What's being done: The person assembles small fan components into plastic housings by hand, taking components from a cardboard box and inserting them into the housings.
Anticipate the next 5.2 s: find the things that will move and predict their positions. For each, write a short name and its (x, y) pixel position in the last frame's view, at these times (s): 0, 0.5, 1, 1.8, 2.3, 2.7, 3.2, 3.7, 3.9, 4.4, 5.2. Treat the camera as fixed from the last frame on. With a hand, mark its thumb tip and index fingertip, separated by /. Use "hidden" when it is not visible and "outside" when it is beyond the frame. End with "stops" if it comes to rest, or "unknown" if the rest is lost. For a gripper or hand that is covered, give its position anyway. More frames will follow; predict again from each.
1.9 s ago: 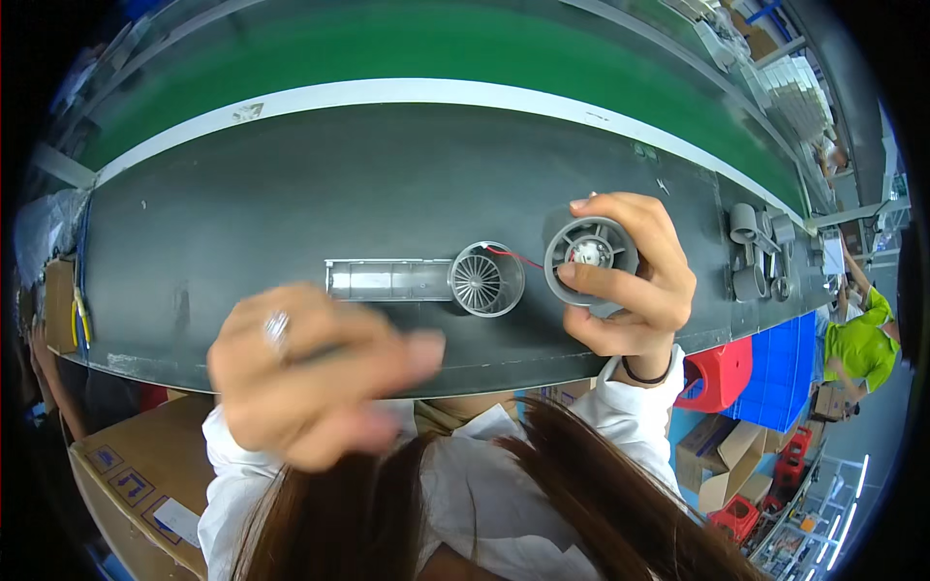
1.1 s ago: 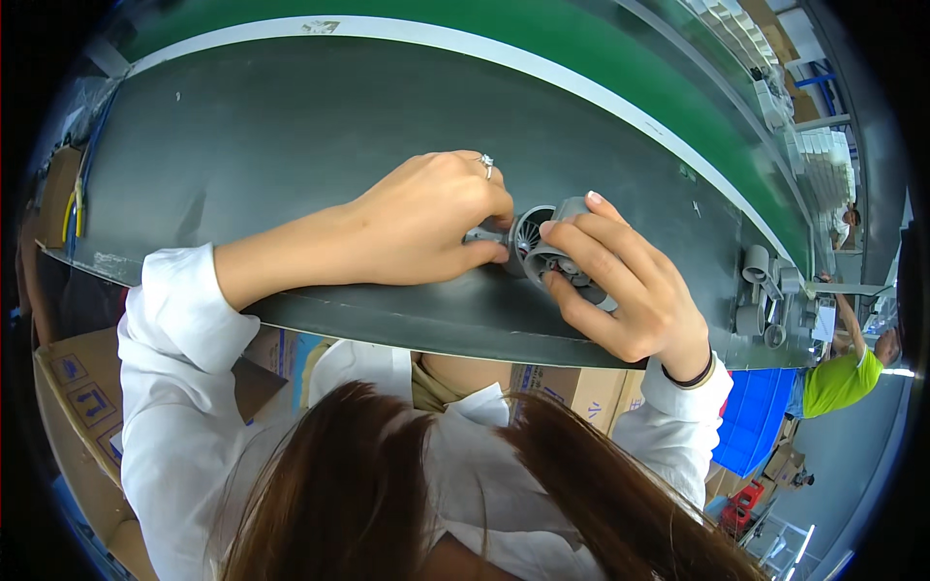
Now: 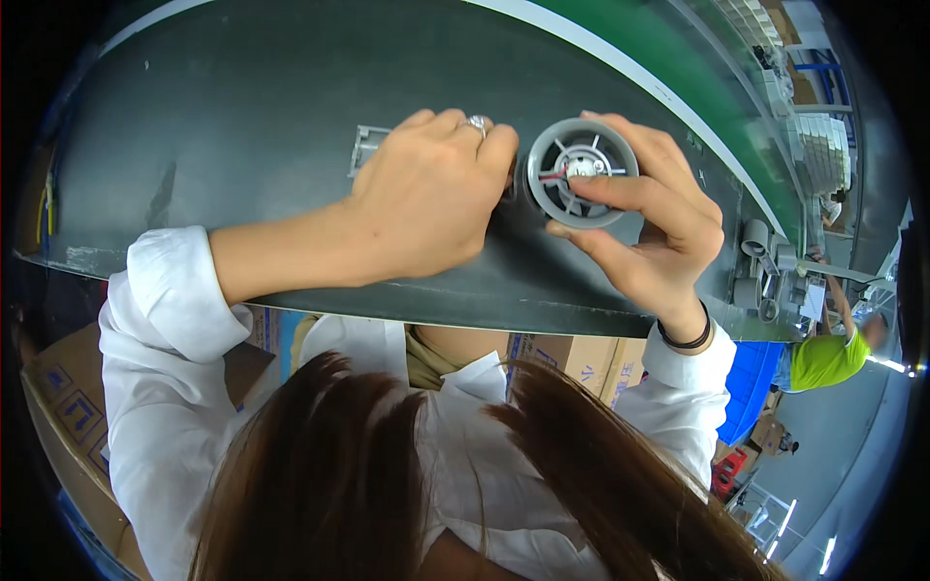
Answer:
gray plastic fan housing with handle: (487, 174) (467, 176) (466, 166) (458, 178) (443, 174) (433, 177) (431, 178) (459, 199) (457, 205) (467, 216) (448, 257)
round gray fan motor unit: (581, 173) (540, 127) (563, 141) (573, 196) (567, 201) (566, 195) (570, 192) (554, 228) (548, 236) (560, 254) (542, 334)
left hand: (484, 183)/(485, 167) (476, 171)/(464, 155) (484, 176)/(472, 160) (484, 201)/(473, 172) (459, 190)/(471, 167) (453, 192)/(465, 166) (454, 188)/(462, 165) (418, 201)/(440, 178) (419, 211)/(444, 186) (414, 217)/(437, 193) (409, 242)/(403, 214)
right hand: (559, 226)/(579, 180) (542, 169)/(553, 120) (555, 183)/(582, 146) (551, 240)/(592, 219) (536, 233)/(567, 213) (528, 250)/(588, 145) (535, 237)/(585, 123) (531, 256)/(561, 152) (525, 260)/(540, 153) (482, 264)/(523, 162) (474, 333)/(575, 204)

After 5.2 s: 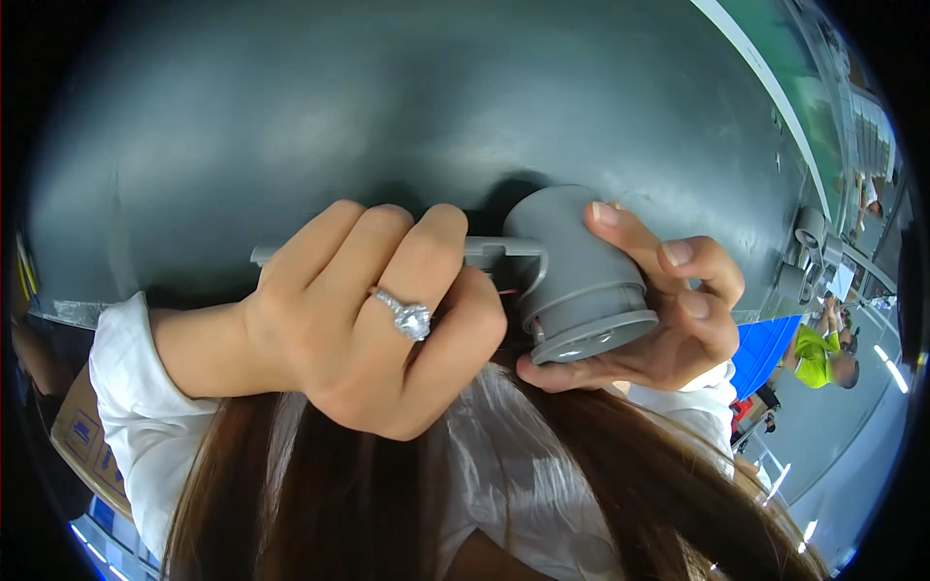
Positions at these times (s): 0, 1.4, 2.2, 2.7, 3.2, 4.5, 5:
gray plastic fan housing with handle: (487, 253) (465, 186) hidden hidden hidden hidden hidden
round gray fan motor unit: (587, 322) (535, 194) hidden hidden hidden hidden hidden
bunch of gray fan housings: (801, 256) (801, 256) (801, 256) (801, 256) (801, 256) (801, 256) (796, 234)
left hand: (441, 288)/(430, 256) (428, 257)/(444, 234) unknown
right hand: (521, 372)/(693, 296) (511, 257)/(574, 164) (555, 171)/(582, 146) (766, 152)/(782, 155) (815, 264)/(817, 291) (813, 231)/(810, 258) (807, 219)/(798, 244)

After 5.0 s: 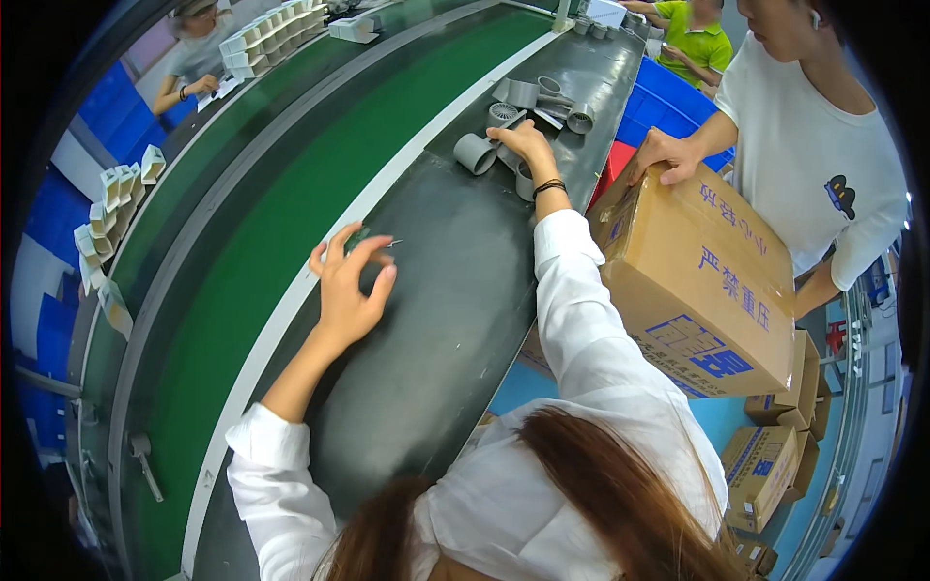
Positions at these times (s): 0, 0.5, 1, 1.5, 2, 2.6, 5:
bunch of gray fan housings: (500, 150) (450, 197) (337, 335) (319, 404) (323, 406) (320, 404) (317, 454)
bunch of gray fan housings: (549, 102) (549, 102) (549, 102) (549, 102) (534, 114) (531, 107) (292, 300)
left hand: (387, 270)/(386, 240) (439, 222)/(404, 181) (383, 400)/(335, 319) (348, 456)/(301, 411) (362, 462)/(319, 422) (364, 461)/(319, 423) outside
right hand: (487, 131)/(527, 125) (436, 182)/(452, 179) (328, 361)/(352, 335) (390, 94)/(422, 77) (541, 130)/(551, 75) (533, 114)/(539, 72) (218, 366)/(173, 305)

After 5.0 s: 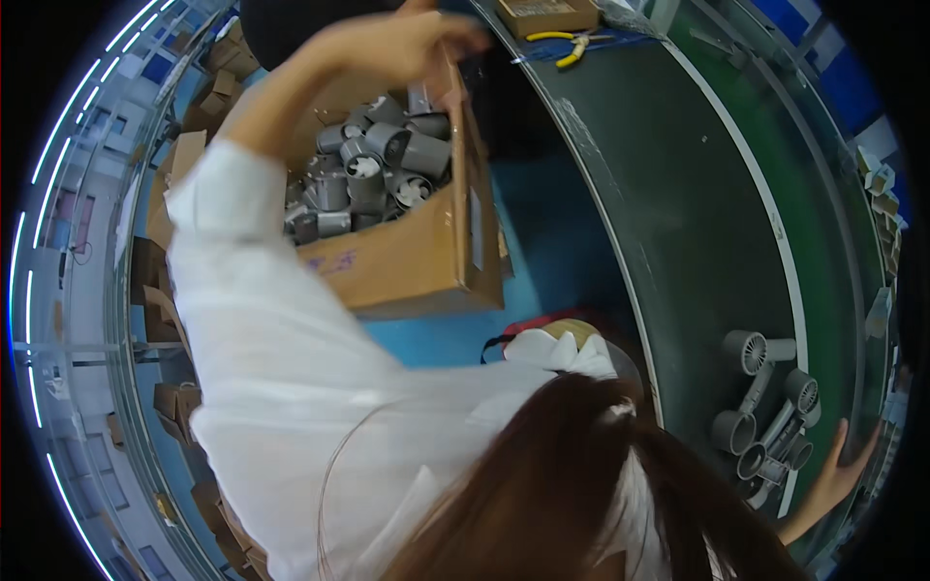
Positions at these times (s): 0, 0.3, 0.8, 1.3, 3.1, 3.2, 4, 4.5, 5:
round gray fan motor unit: hidden hidden hidden hidden (728, 204) (728, 203) (747, 216) (759, 220) (759, 220)
round gray fan motor unit: (365, 180) (365, 180) (393, 188) (389, 192) (732, 196) (733, 196) (732, 179) (721, 196) (717, 257)
round gray fan motor unit: hidden hidden hidden hidden (755, 267) (755, 266) (767, 275) (772, 292) (772, 292)
round gray fan motor unit: hidden hidden hidden hidden (787, 222) (787, 224) (798, 241) (790, 250) (788, 258)
round gray fan motor unit: hidden hidden hidden hidden (777, 261) (777, 261) (788, 273) (783, 289) (794, 301)
left hand: (446, 102)/(481, 60) (358, 219)/(370, 125) (373, 222)/(400, 136) (374, 211)/(392, 140) (718, 220)/(740, 211) (721, 218)/(741, 209) (728, 202)/(750, 187) (711, 235)/(740, 211) (707, 279)/(738, 248)
right hand: (850, 422)/(878, 418) (625, 216)/(651, 74) (448, 185)/(395, 121) (437, 175)/(398, 135) (788, 233)/(786, 214) (788, 233)/(785, 215) (802, 242)/(793, 237) (790, 260)/(792, 243) (797, 264)/(794, 260)

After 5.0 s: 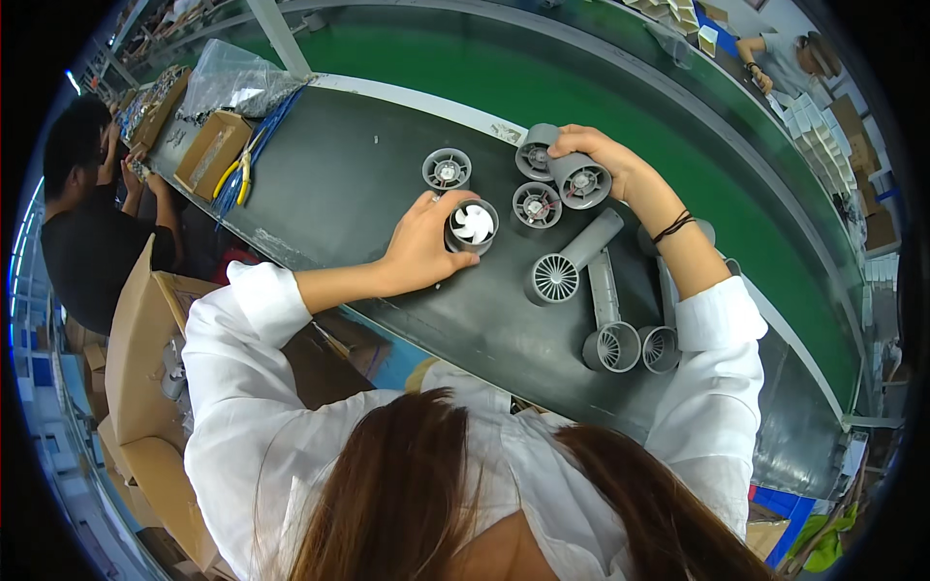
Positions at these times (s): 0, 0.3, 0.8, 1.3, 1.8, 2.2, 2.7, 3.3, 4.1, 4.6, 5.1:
round gray fan motor unit: (471, 225) (469, 228) (463, 245) (490, 219) stops
round gray fan motor unit: (539, 153) (542, 152) (547, 154) (539, 153) (527, 158) (486, 144) (467, 144) stops
round gray fan motor unit: (581, 180) (583, 183) (585, 188) (580, 183) (580, 184) (577, 170) (532, 133) (520, 156) (511, 163) stops
left hand: (472, 256)/(474, 203) (473, 252)/(481, 199) (447, 261)/(486, 230) (472, 249)/(461, 226) (527, 150)/(537, 131) (488, 128)/(483, 134) (472, 130)/(484, 108) (513, 185)/(543, 144) (215, 381)/(181, 335) (222, 326)/(202, 308) (219, 323)/(205, 313)
right hand: (549, 149)/(550, 146) (556, 148)/(552, 150) (557, 151)/(559, 152) (553, 149)/(546, 152) (554, 153)/(537, 145) (570, 131)/(565, 126) (524, 100)/(517, 111) (562, 108)/(557, 116) (501, 165)/(496, 153) (450, 206)/(448, 191) (418, 239)/(420, 226)

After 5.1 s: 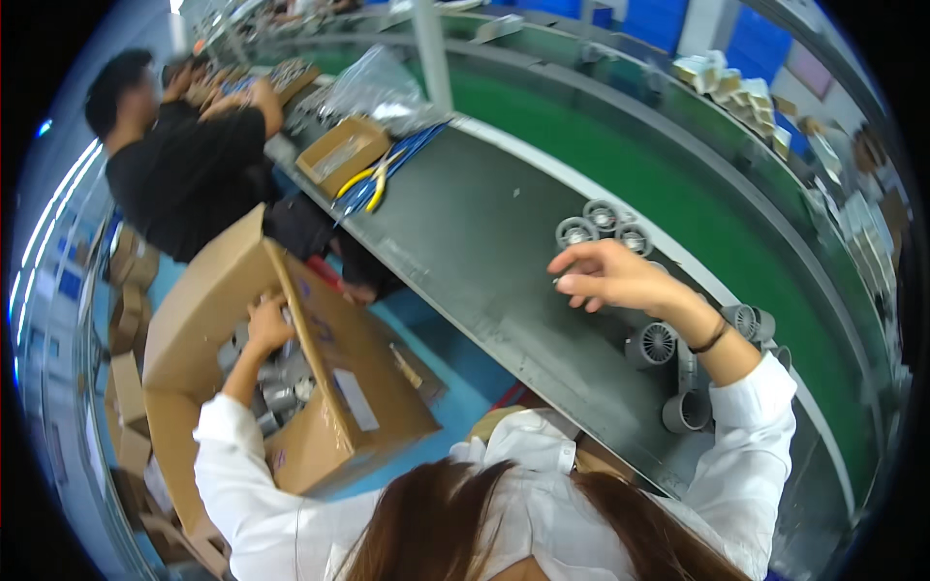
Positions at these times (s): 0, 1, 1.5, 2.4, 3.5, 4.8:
round gray fan motor unit: (286, 317) hidden hidden (259, 308) (578, 308) (579, 282)
round gray fan motor unit: hidden hidden hidden hidden (569, 261) (506, 268)
left hand: (303, 314)/(287, 300) (282, 297)/(274, 295) (279, 302)/(270, 295) (264, 314)/(249, 304) (568, 320)/(589, 301) (503, 291)/(529, 229)
right hand: (559, 286)/(554, 276) (621, 294)/(614, 290) (613, 281)/(603, 277) (633, 271)/(624, 270) (619, 395)/(634, 360) (581, 338)/(594, 298)

